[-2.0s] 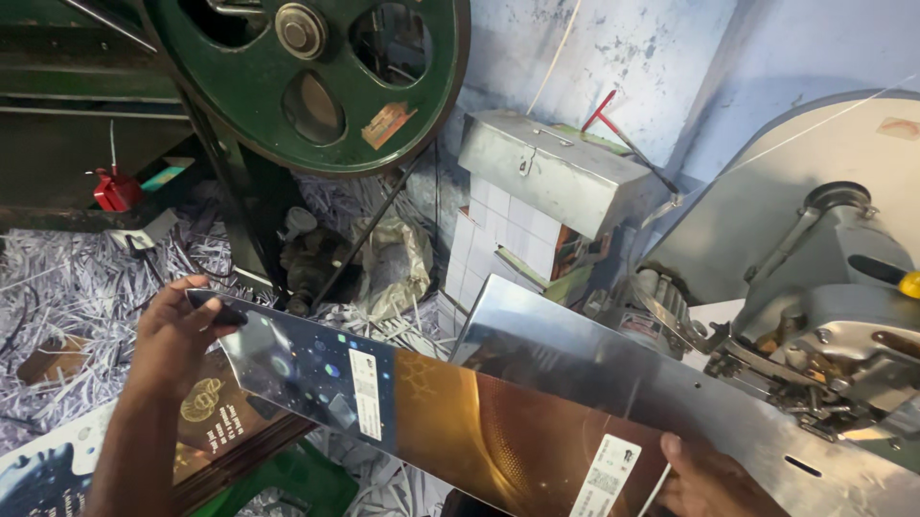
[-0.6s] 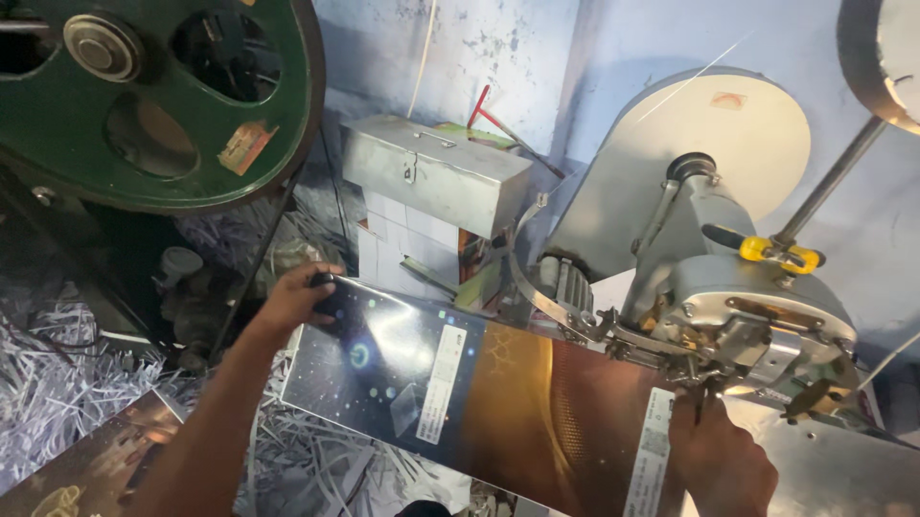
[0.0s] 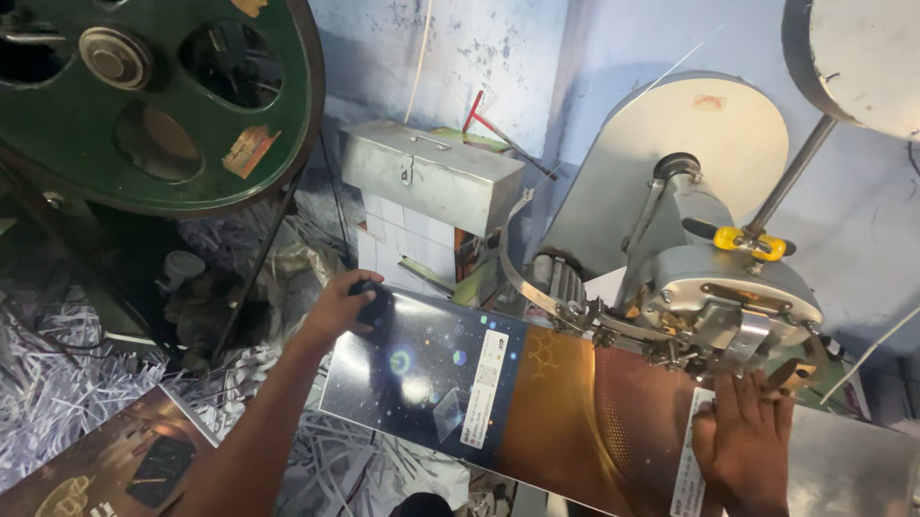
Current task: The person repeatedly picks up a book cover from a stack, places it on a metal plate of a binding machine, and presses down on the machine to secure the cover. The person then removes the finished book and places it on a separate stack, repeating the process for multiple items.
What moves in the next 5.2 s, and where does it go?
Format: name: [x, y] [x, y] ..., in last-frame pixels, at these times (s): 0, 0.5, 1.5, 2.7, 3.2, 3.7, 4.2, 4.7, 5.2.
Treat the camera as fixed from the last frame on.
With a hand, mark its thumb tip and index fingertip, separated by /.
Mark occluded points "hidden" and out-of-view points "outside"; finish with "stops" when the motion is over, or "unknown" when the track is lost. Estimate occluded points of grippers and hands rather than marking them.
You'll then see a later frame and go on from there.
long blue and brown glossy booklet: [529, 406] [538, 410] [545, 411] [587, 422] [595, 424] [612, 432] [648, 442] [665, 446] [675, 449]
left hand: [372, 296]/[379, 282] [381, 295]/[378, 270] [407, 290]/[376, 269] [448, 304]/[429, 277] [453, 305]/[432, 277] [466, 311]/[443, 281] [499, 322]/[471, 287] [512, 323]/[483, 287] [516, 335]/[487, 312]
right hand: [705, 414]/[724, 368] [712, 418]/[736, 372] [718, 418]/[738, 371] [777, 434]/[797, 392] [784, 432]/[806, 387] [731, 411]/[756, 372] [732, 414]/[755, 376] [751, 418]/[774, 392] [759, 421]/[782, 399]

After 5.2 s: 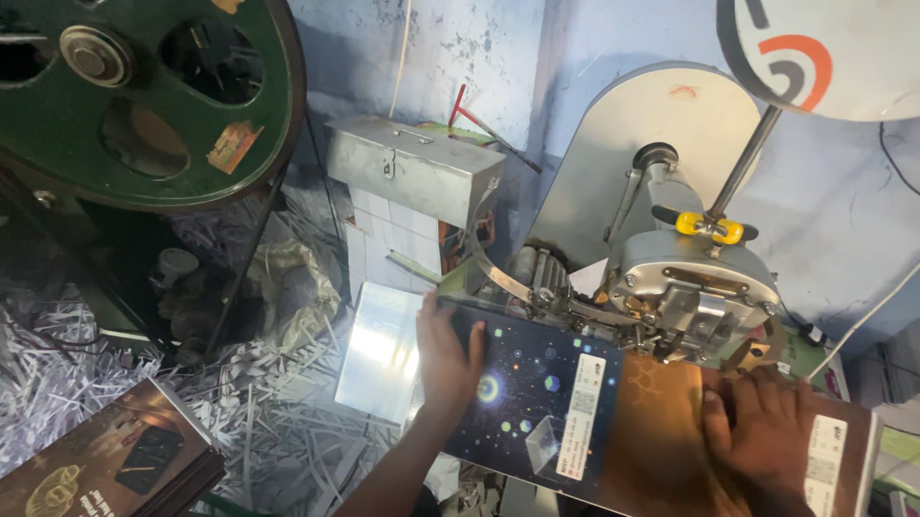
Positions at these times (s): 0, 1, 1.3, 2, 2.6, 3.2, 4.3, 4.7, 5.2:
long blue and brown glossy booklet: [628, 431] [679, 435] [683, 441] [707, 442] [746, 458] [755, 462] [826, 476] [850, 480] [853, 478]
left hand: [478, 325]/[451, 304] [522, 360]/[505, 329] [529, 361]/[511, 329] [552, 376]/[537, 341] [589, 391]/[573, 351] [598, 393]/[583, 354] [644, 427]/[639, 381] [656, 432]/[652, 384] [656, 429]/[652, 381]
right hand: [711, 403]/[733, 382] [690, 394]/[708, 361] [695, 395]/[714, 359] [660, 385]/[679, 349] [689, 395]/[709, 357] [702, 396]/[724, 370] [683, 400]/[702, 356] [695, 405]/[714, 359] [697, 401]/[713, 358]

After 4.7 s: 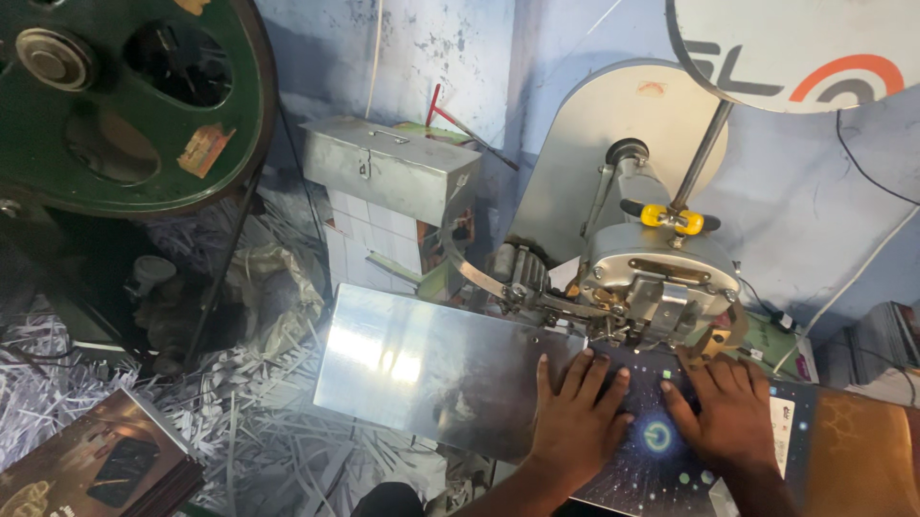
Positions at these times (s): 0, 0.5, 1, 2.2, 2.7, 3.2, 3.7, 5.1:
long blue and brown glossy booklet: [808, 457] [810, 455] [814, 468] outside outside outside outside hidden
left hand: [629, 420]/[624, 373] [629, 417]/[624, 370] [626, 424]/[624, 380] [675, 463]/[687, 426] [676, 457]/[692, 425] [676, 463]/[692, 429] [673, 460]/[689, 427] [477, 367]/[470, 334]
right hand: [667, 392]/[684, 347] [669, 388]/[683, 346] [782, 443]/[759, 364] outside outside outside outside [578, 391]/[574, 371]

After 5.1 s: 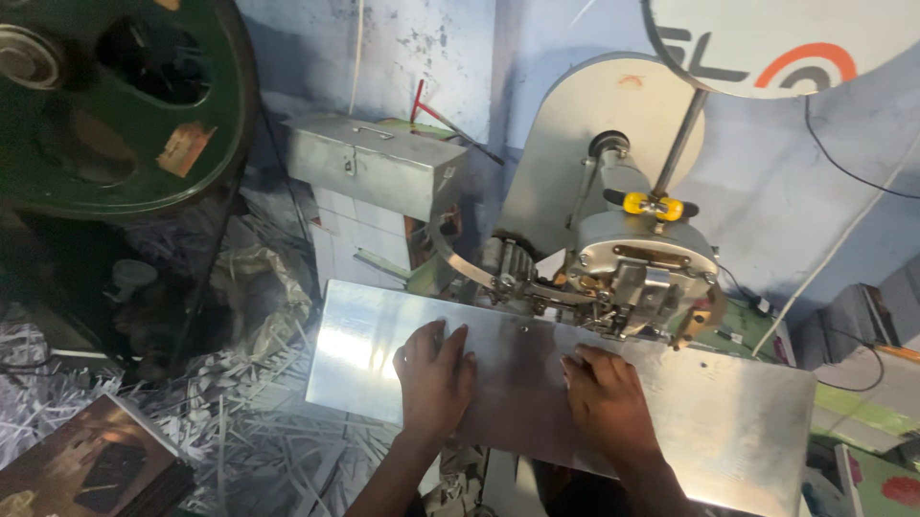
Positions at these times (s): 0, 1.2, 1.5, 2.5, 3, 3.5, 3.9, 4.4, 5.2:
long blue and brown glossy booklet: [72, 467] [72, 467] [72, 467] outside outside outside outside outside outside
left hand: [469, 360]/[461, 327] [379, 396]/[377, 359] [357, 410]/[354, 366] [143, 506]/[130, 477] [145, 503]/[118, 482] outside/[131, 487] [169, 516]/[162, 485] outside/[189, 484] [188, 424]/[177, 414]
right hand: [569, 381]/[565, 361] [405, 334]/[395, 298] [402, 332]/[392, 293] [403, 330]/[394, 296] [404, 329]/[397, 295] [301, 381]/[312, 341] [232, 421]/[223, 431] [239, 445]/[245, 417] [263, 433]/[260, 402]

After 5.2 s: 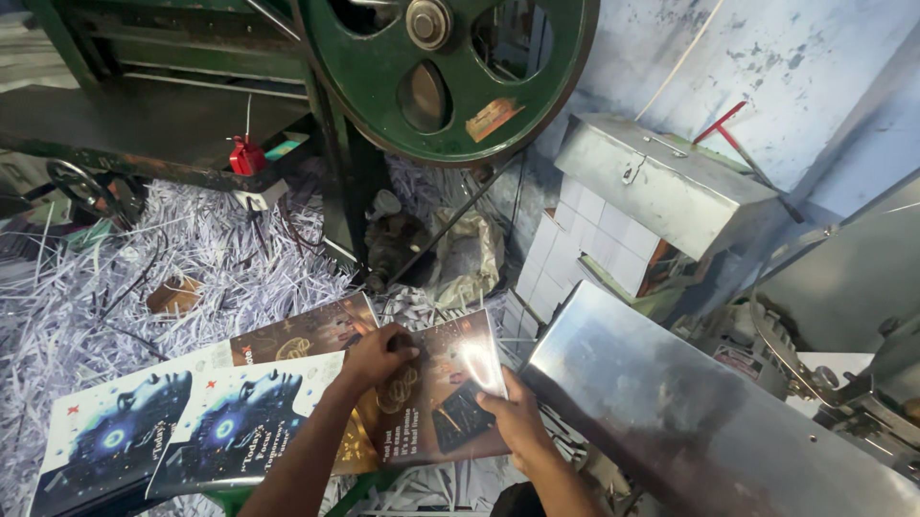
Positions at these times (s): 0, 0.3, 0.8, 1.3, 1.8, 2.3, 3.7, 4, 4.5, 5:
long blue and brown glossy booklet: [333, 416] [338, 416] [346, 415] [340, 438] [342, 413] [484, 388] [529, 441] [526, 436] [513, 428] [502, 292]
left hand: [414, 354]/[406, 341] [415, 353]/[402, 336] [411, 351]/[401, 342] [385, 357]/[368, 376] [347, 319]/[348, 341] [306, 328]/[318, 348] [297, 303]/[301, 283] [290, 300]/[294, 279] [275, 292]/[279, 270] [259, 219]/[256, 197]
right hand: [478, 397]/[479, 366] [479, 398]/[486, 366] [485, 415]/[482, 409] [500, 434]/[492, 433] [510, 421]/[500, 393] [686, 511]/[683, 472] [796, 489]/[778, 459] [803, 488]/[792, 454] [791, 489]/[767, 463] [737, 414]/[691, 385]

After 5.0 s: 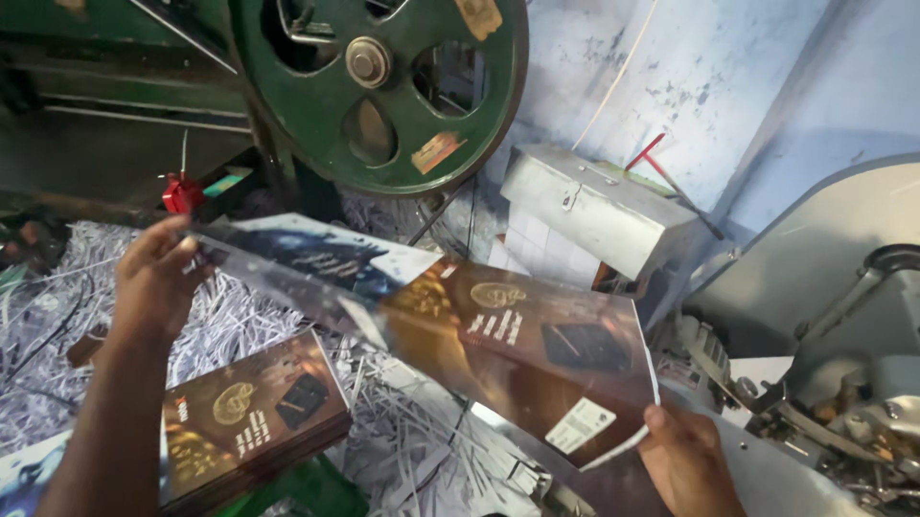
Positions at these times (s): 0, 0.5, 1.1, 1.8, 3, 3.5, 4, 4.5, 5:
long blue and brown glossy booklet: [417, 316] [510, 369] [592, 436] [639, 462] [682, 492] [703, 503] [714, 508] outside outside
left hand: [190, 247]/[186, 223] [391, 231]/[396, 219] [467, 283]/[477, 270] [494, 295]/[503, 283] [519, 312]/[532, 292] [532, 322]/[547, 303] [540, 326]/[553, 305] [552, 339]/[564, 314] [576, 366]/[594, 331]
right hand: [655, 415]/[617, 390] [717, 443]/[711, 445] outside outside outside outside outside outside/[902, 509] outside

